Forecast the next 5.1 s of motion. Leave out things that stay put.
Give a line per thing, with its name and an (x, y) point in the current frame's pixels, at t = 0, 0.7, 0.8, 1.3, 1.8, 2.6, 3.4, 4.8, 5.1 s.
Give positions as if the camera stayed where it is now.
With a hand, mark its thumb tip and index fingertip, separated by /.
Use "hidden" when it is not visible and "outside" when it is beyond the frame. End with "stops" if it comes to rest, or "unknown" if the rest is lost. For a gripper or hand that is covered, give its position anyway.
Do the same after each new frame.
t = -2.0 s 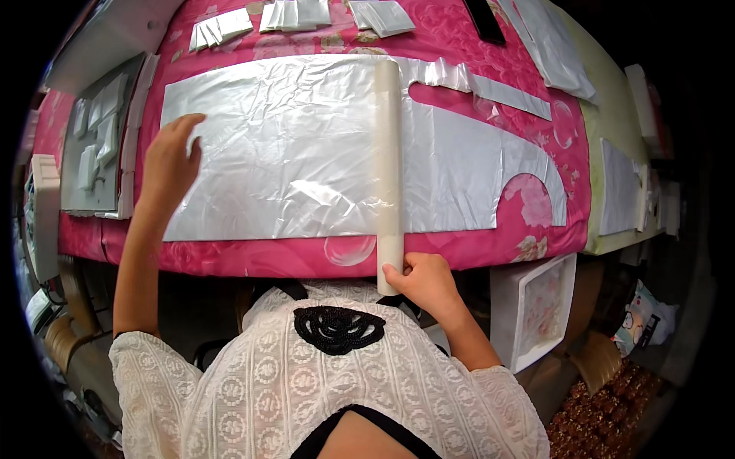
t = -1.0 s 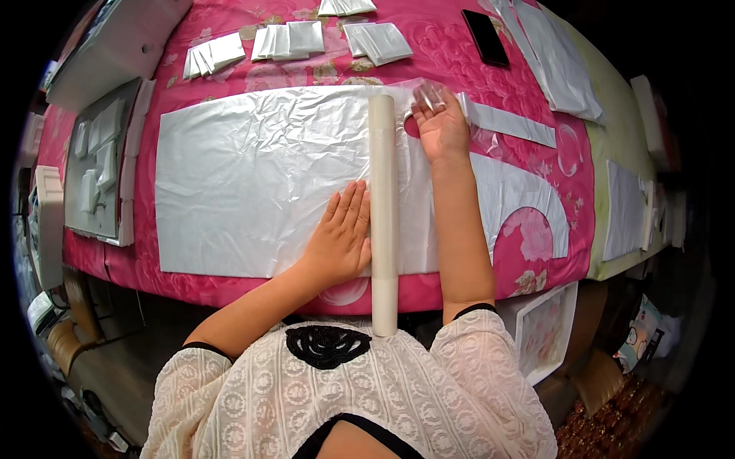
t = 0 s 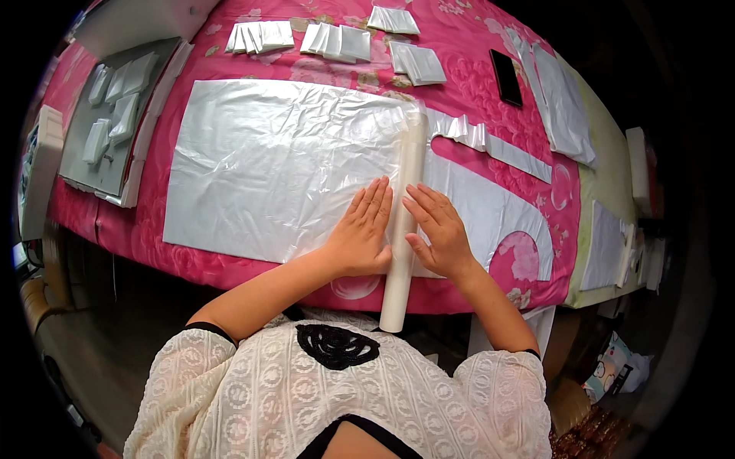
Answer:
white plastic tube: (405, 218) (254, 199) (262, 206) (190, 201) (212, 195) (314, 201) (291, 244) (328, 205) (328, 205)
translucent white plastic apron: (310, 178) (225, 179) (235, 185) (194, 187) (223, 165) (326, 174) (306, 220) (352, 166) (353, 166)
left hand: (390, 238)/(392, 190) (173, 258)/(186, 223) (172, 271)/(185, 236) (211, 278)/(173, 249) (204, 290)/(232, 267) (276, 298)/(307, 278) (262, 307)/(276, 308) (316, 288)/(341, 248) (322, 304)/(337, 250)
right hand: (405, 236)/(406, 198) (257, 252)/(235, 228) (290, 198)/(270, 166) (161, 176)/(149, 149) (202, 102)/(212, 93) (335, 123)/(340, 105) (357, 144)/(355, 149) (386, 111)/(388, 115) (390, 107)/(392, 98)

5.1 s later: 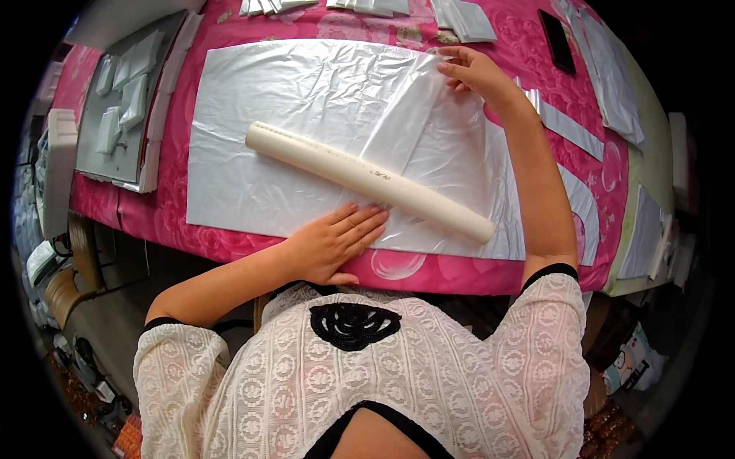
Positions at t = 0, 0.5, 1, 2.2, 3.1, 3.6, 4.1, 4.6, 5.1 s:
white plastic tube: (370, 179) (407, 162) (387, 209) (387, 88) stops
translucent white plastic apron: (397, 132) (393, 133) (380, 150) (375, 200) (385, 165) (383, 151) (381, 201) (379, 168) (390, 166)
left hand: (361, 283)/(378, 224) (369, 287)/(382, 233) (380, 289)/(391, 245) (350, 248)/(367, 205) (381, 222)/(378, 166) (363, 189)/(365, 182) (360, 248)/(373, 207) (357, 177)/(343, 137) (405, 212)/(385, 141)
right hand: (437, 66)/(438, 56) (428, 189)/(424, 154) (419, 216)/(398, 195) (386, 213)/(376, 198) (391, 180)/(405, 165) (407, 168)/(391, 144) (399, 216)/(390, 206) (392, 171)/(402, 188) (391, 170)/(405, 187)

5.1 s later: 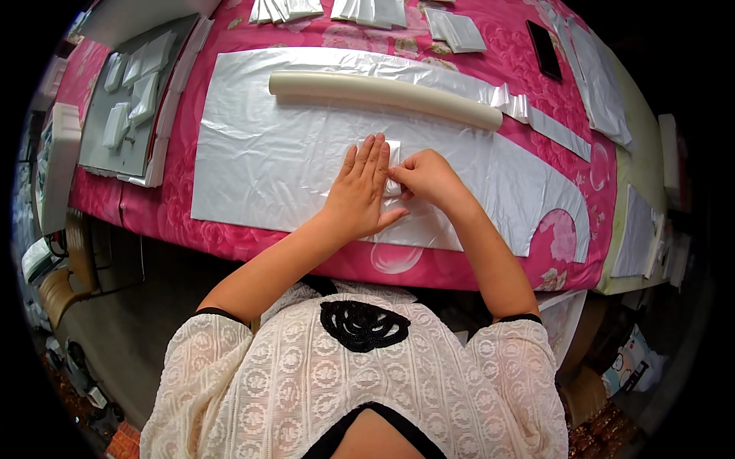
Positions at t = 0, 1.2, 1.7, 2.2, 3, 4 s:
white plastic tube: (388, 92) (388, 92) (388, 92) (388, 92) (448, 186) (459, 183)
translucent white plastic apron: (388, 166) (300, 265) outside outside stops
translucent white plastic apron: (345, 140) (345, 140) (345, 140) (345, 140) (457, 182) (463, 175)
left hand: (402, 211)/(384, 143) (308, 270)/(305, 266) (325, 222)/(330, 198) (319, 208)/(327, 184) (440, 211)/(454, 151) (431, 184)/(432, 186)
right hand: (389, 171)/(402, 188) (311, 261)/(306, 243) outside (433, 38)/(437, 22) (550, 199)/(556, 181) (428, 220)/(432, 199)

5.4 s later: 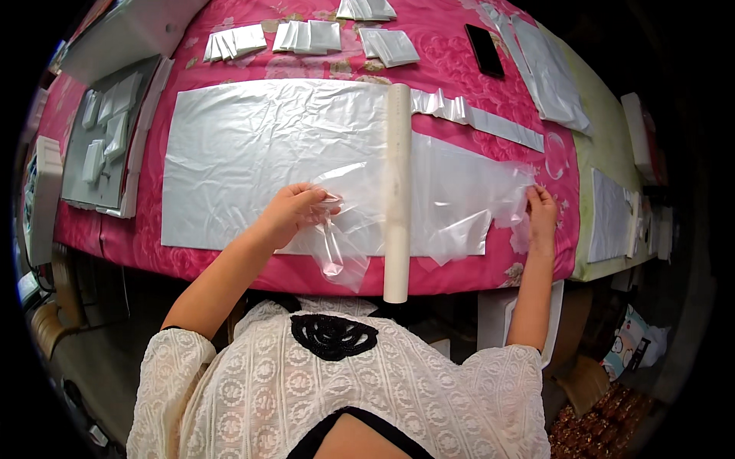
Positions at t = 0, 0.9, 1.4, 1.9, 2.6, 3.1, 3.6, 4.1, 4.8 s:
translucent white plastic apron: (356, 184) (332, 175) (337, 165) (335, 162) (340, 156) (307, 160) (306, 160) (317, 166) (294, 167)
left hand: (323, 191)/(331, 195) (282, 180)/(289, 152) (371, 211)/(372, 169) (367, 212)/(369, 170) (367, 211)/(369, 171) (375, 212)/(377, 172) (372, 207)/(377, 162) (312, 159)/(295, 120) (242, 198)/(235, 168)
right hand: (531, 191)/(529, 188) (377, 287)/(399, 285) (386, 204)/(399, 214) (466, 88)/(454, 83) (416, 26)/(406, 5) (142, 263)/(120, 208) (403, 168)/(403, 137) (458, 87)/(456, 80) (396, 227)/(391, 180)

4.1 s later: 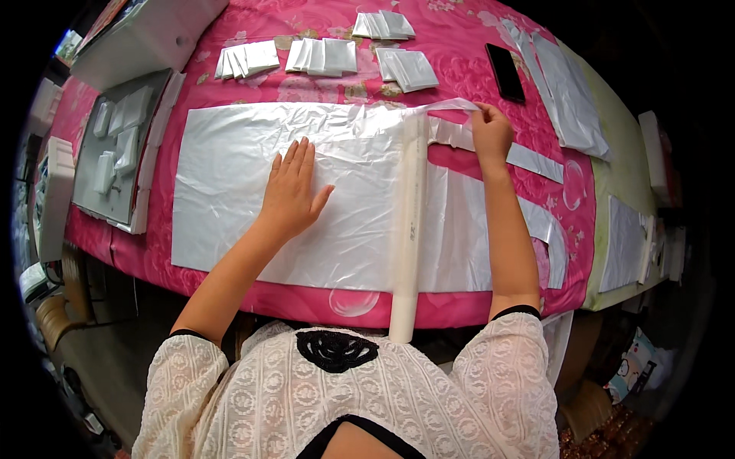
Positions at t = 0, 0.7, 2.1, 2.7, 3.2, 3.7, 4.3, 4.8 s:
white plastic tube: (410, 226) (405, 230) (200, 217) (243, 227) (280, 220) (282, 260) (279, 276) (257, 322)
translucent white plastic apron: (333, 193) (309, 196) (208, 195) (260, 191) (289, 191) (294, 229) (301, 234) (384, 176)
left hand: (328, 187)/(311, 145) (255, 225)/(248, 195) (203, 307)/(216, 278) (230, 323)/(274, 301) (263, 270)/(278, 272) (268, 317)/(275, 315) (270, 316)/(279, 312) (220, 363)/(235, 352)
right hand: (481, 113)/(479, 106) (410, 263)/(407, 215) (186, 164)/(207, 134) (243, 154)/(252, 134) (272, 181)/(289, 167) (331, 154)/(337, 161) (333, 167)/(336, 174) (433, 105)/(437, 117)

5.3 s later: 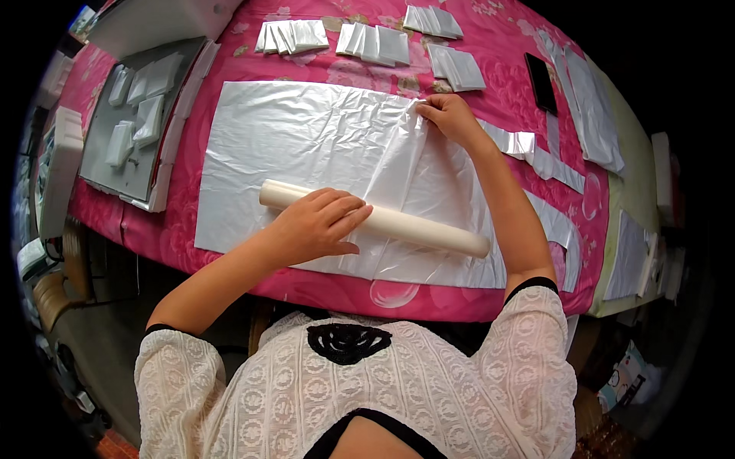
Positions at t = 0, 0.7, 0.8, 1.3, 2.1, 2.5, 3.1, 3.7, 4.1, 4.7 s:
white plastic tube: (374, 219) (382, 211) (395, 208) (406, 245) (401, 129) stops
translucent white plastic apron: (394, 178) (389, 176) (389, 174) (379, 188) (373, 213) (373, 226) (381, 206) (387, 192) (387, 187) (384, 187)
left hand: (352, 250)/(366, 217) (373, 310)/(389, 260) (372, 309)/(389, 260) (373, 310)/(390, 269) (356, 299)/(361, 290) (359, 296)/(362, 253) (362, 225)/(365, 205) (391, 262)/(379, 200) unknown
right hand: (418, 109)/(419, 114) (391, 223)/(386, 190) (409, 221)/(403, 190) (434, 247)/(419, 221) (398, 235)/(375, 219) (385, 248)/(374, 232) (395, 223)/(391, 220) (392, 210)/(400, 208) (393, 213)/(407, 186) (400, 209)/(392, 181)

